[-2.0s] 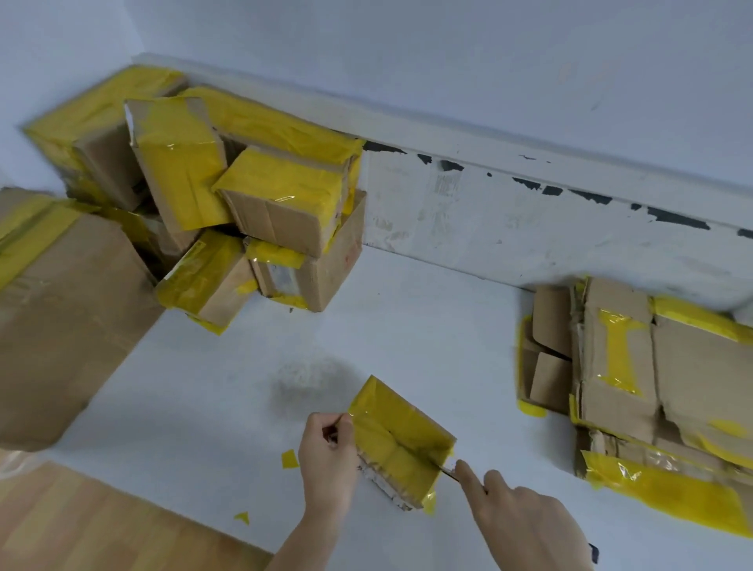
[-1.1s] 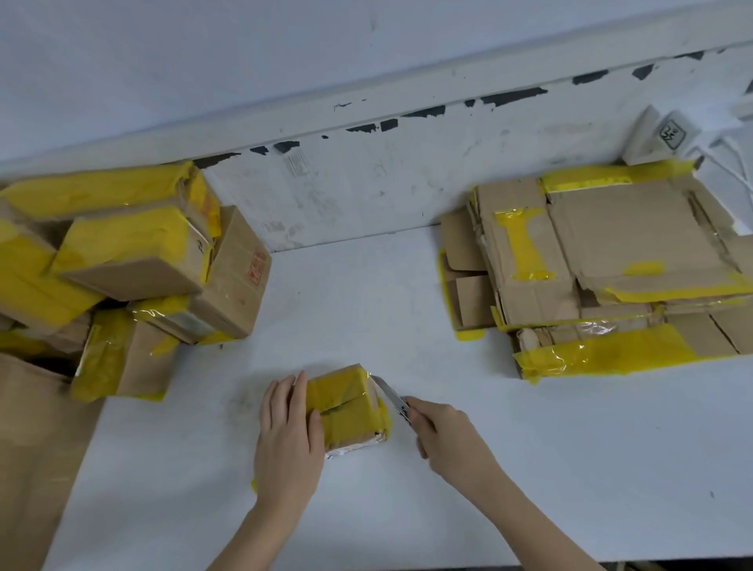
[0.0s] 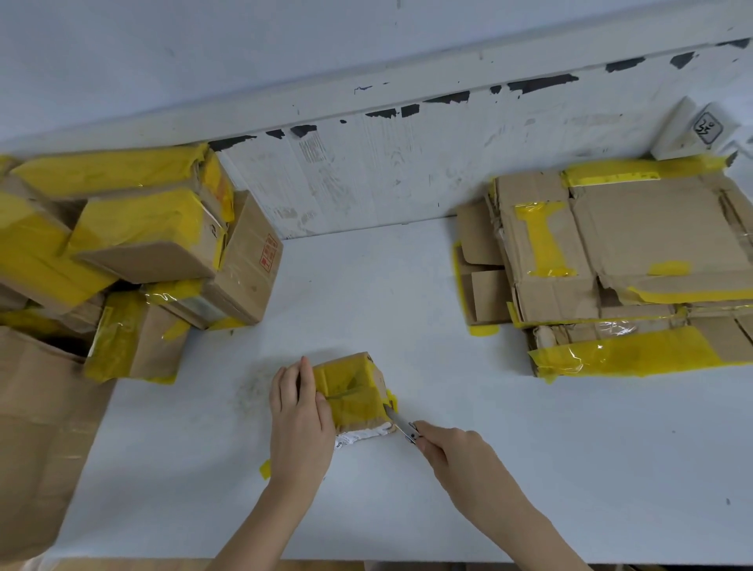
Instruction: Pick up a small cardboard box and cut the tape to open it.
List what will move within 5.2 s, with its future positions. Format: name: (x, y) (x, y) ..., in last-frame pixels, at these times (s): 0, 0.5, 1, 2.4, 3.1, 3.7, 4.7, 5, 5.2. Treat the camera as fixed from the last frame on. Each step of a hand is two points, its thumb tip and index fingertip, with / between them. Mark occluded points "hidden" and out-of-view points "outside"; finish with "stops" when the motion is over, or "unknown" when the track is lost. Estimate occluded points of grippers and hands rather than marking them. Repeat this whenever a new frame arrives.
small cardboard box with yellow tape: (347, 399) (354, 411) (356, 427) (364, 393) (365, 435) (370, 421) (372, 435) stops
utility knife: (409, 431) (445, 417) (401, 397) (477, 450) (414, 376) (388, 362) stops
left hand: (317, 391)/(306, 369) (326, 387)/(296, 353) (359, 411)/(342, 347) (354, 394)/(347, 375) (362, 402)/(340, 354) (373, 429)/(331, 364) (344, 416)/(335, 372) (314, 423)/(332, 396) (302, 423)/(305, 391)
right hand: (420, 431)/(418, 447) (448, 416)/(428, 413) (384, 415)/(387, 374) (483, 441)/(462, 457) (446, 439)/(435, 401) (388, 396)/(393, 392) (388, 393)/(405, 344) (400, 393)/(418, 349) unknown

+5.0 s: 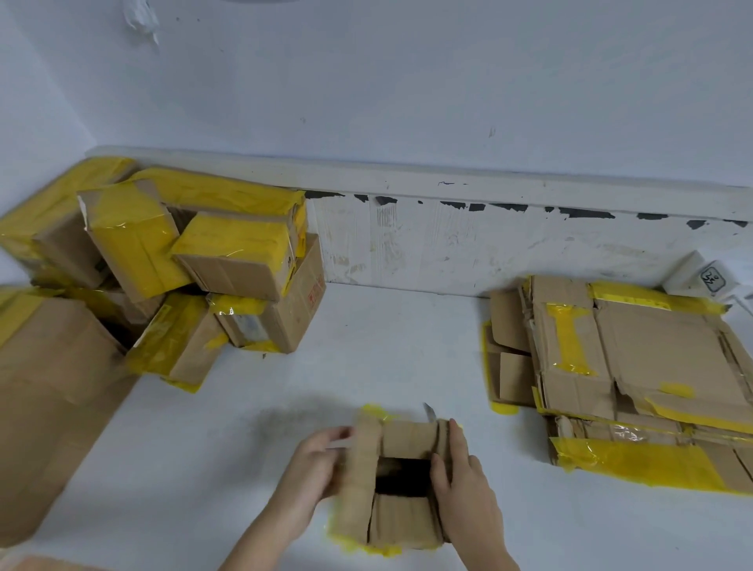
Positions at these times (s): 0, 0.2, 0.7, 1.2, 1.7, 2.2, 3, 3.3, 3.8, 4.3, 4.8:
small cardboard box with yellow tape: (394, 483) (398, 481) (409, 477) (378, 474) (367, 464) (385, 464) (368, 419) (380, 404) (364, 390) (372, 383) (388, 411)
left hand: (349, 461)/(369, 438) (336, 458)/(345, 427) (380, 465)/(361, 453) (326, 504)/(361, 426) (324, 460)/(343, 435) (359, 519)/(347, 470) (319, 407)/(294, 385) (340, 393)/(313, 380) (333, 377)/(355, 381) (340, 378)/(373, 381) (361, 402)/(375, 393)

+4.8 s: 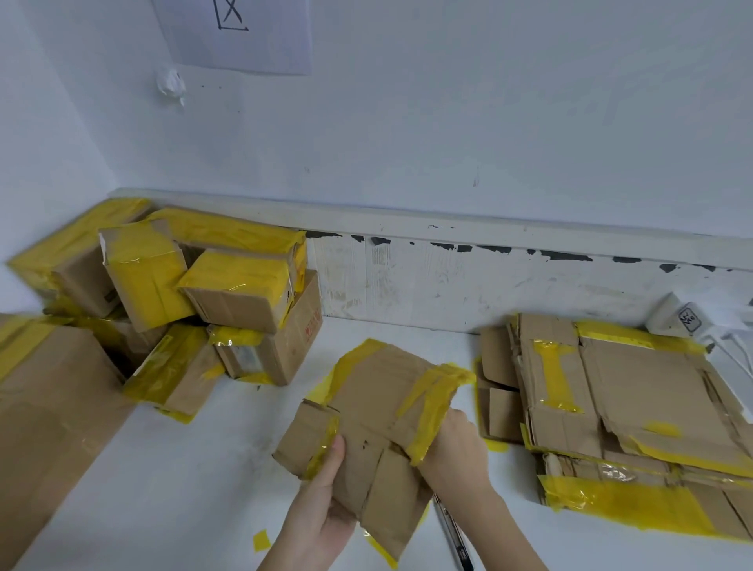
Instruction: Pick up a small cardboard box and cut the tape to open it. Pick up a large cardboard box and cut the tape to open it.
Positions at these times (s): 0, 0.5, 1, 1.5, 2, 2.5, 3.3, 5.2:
small cardboard box with yellow tape: (374, 441) (371, 433) (356, 435) (381, 410) (553, 402) (624, 351) (600, 353) (581, 364)
large cardboard box with yellow tape strip: (49, 424) (49, 424) (49, 424) (49, 424) hidden hidden hidden (26, 489)
left hand: (348, 432)/(363, 424) (352, 430)/(356, 418) (322, 419)/(330, 411) (339, 395)/(336, 364) (511, 405)/(492, 356) (584, 356)/(569, 327) (567, 361)/(547, 328) (146, 498)/(147, 564)
right hand: (414, 424)/(422, 428) (430, 427)/(419, 407) (480, 389)/(420, 402) (427, 416)/(450, 422) (588, 402)/(633, 378) (641, 358)/(646, 338) (608, 349)/(608, 347) (270, 461)/(268, 419)

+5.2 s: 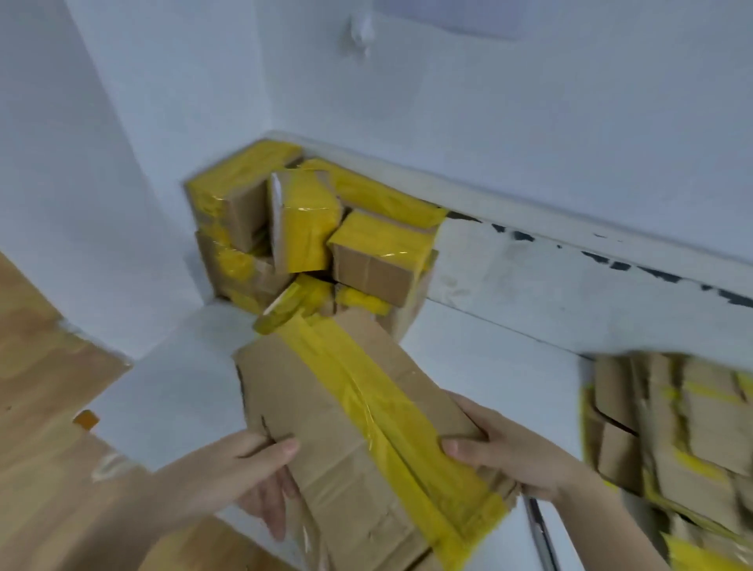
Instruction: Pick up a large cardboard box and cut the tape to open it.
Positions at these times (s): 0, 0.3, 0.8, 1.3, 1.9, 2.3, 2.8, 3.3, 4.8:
utility knife: (541, 533) (541, 533) (541, 533) (541, 533) outside (618, 462) (463, 370) (451, 369) (676, 534)
large cardboard box with yellow tape strip: (374, 441) (474, 451) (488, 439) (476, 441) (476, 456) (476, 459) (462, 456) (458, 455) (481, 475)
left hand: (299, 438)/(292, 497) (402, 411)/(399, 456) (456, 336)/(445, 292) (443, 331)/(443, 323) (419, 345)/(422, 338) (411, 341)/(414, 337) (409, 342)/(420, 340) (410, 342)/(416, 342) (372, 414)/(369, 394)
right hand: (434, 443)/(413, 396) (532, 466)/(511, 414) (542, 453)/(525, 413) (574, 417)/(552, 412) (554, 523)/(546, 520) (611, 487)/(612, 487) (487, 380)/(464, 338) (498, 391)/(461, 348) outside/(674, 537)

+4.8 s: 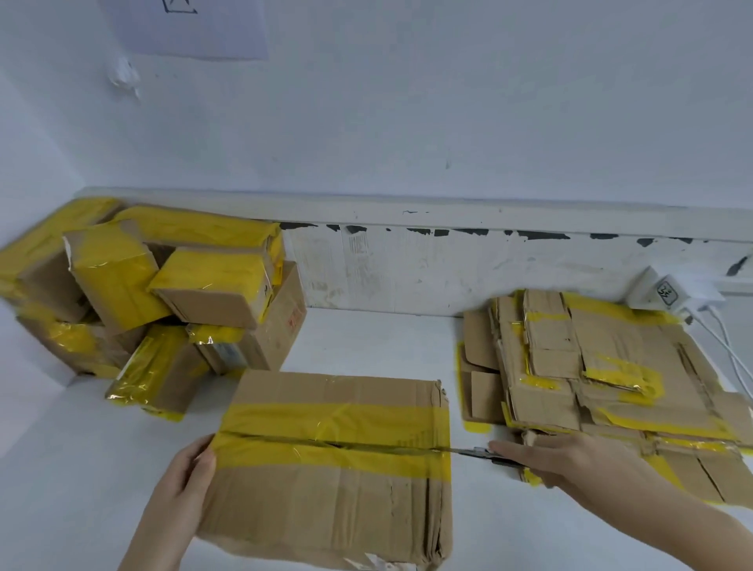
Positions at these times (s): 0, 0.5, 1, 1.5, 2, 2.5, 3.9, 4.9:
utility knife: (488, 456) (513, 441) (449, 370) (428, 371) (436, 408) (464, 467) (343, 352) (489, 405)
large cardboard box with yellow tape strip: (332, 465) (330, 461) (330, 444) (331, 444) (329, 442) (329, 443) (345, 462) (362, 428)
left hand: (212, 446)/(216, 427) (365, 398)/(359, 356) (345, 365)/(319, 339) (343, 363)/(316, 331) (344, 364)/(314, 332) (344, 360)/(315, 329) (355, 493)/(350, 433) (372, 420)/(354, 364)
right hand: (581, 525)/(490, 458) (513, 437)/(492, 421) (466, 370)/(445, 356) (477, 400)/(433, 353) (490, 440)/(442, 388) (503, 503)/(456, 441) (351, 356)/(351, 349) (495, 408)/(472, 376)

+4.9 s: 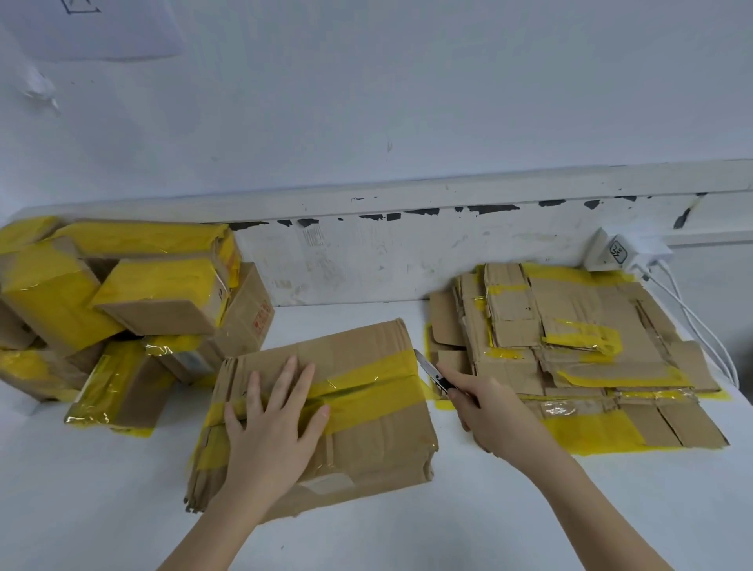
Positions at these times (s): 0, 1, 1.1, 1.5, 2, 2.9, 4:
utility knife: (440, 380) (509, 455) (499, 459) (444, 452) (444, 481) stops
large cardboard box with yellow tape strip: (318, 418) (314, 417) (309, 425) (296, 455) (297, 459) (295, 454) (312, 444)
left hand: (323, 408)/(309, 356) (326, 407)/(314, 356) (321, 421)/(314, 360) (290, 435)/(281, 430) (285, 446)/(284, 439) (296, 451)/(303, 430) (305, 570)/(304, 561)
right hand: (448, 382)/(426, 354) (520, 465)/(489, 429) (496, 471)/(488, 422) (449, 492)/(453, 470) (423, 393)/(432, 405) (329, 356)/(335, 371) (371, 326)/(389, 346)

